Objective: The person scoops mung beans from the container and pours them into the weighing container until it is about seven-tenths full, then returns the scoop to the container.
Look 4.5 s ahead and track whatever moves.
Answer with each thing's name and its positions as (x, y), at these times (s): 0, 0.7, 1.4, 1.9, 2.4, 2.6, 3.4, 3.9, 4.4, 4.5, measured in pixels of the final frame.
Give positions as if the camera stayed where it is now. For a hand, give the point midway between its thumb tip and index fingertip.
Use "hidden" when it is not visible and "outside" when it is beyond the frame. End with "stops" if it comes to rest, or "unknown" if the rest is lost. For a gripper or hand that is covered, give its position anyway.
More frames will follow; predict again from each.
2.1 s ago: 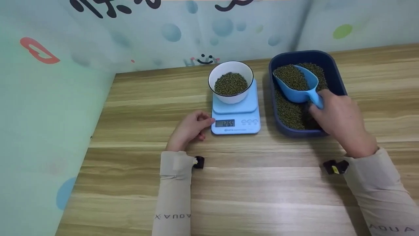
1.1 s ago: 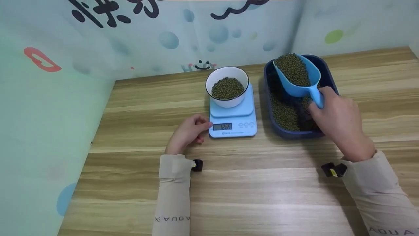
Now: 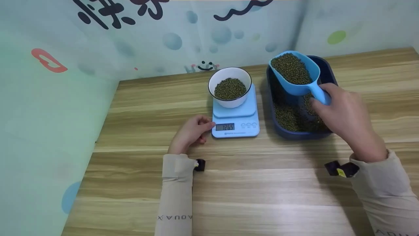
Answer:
blue plastic scoop: (297, 75) (263, 69) (259, 68) (250, 74) (258, 71) (257, 71) (258, 72) (260, 70) stops
right hand: (315, 90) (284, 82) (275, 81) (270, 85) (274, 80) stops

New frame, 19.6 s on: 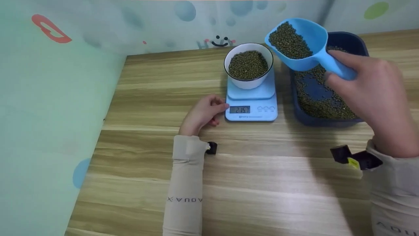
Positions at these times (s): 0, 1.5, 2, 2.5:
blue plastic scoop: (301, 45) (286, 41) (284, 41) hidden
right hand: (330, 58) (310, 51) (307, 51) unknown

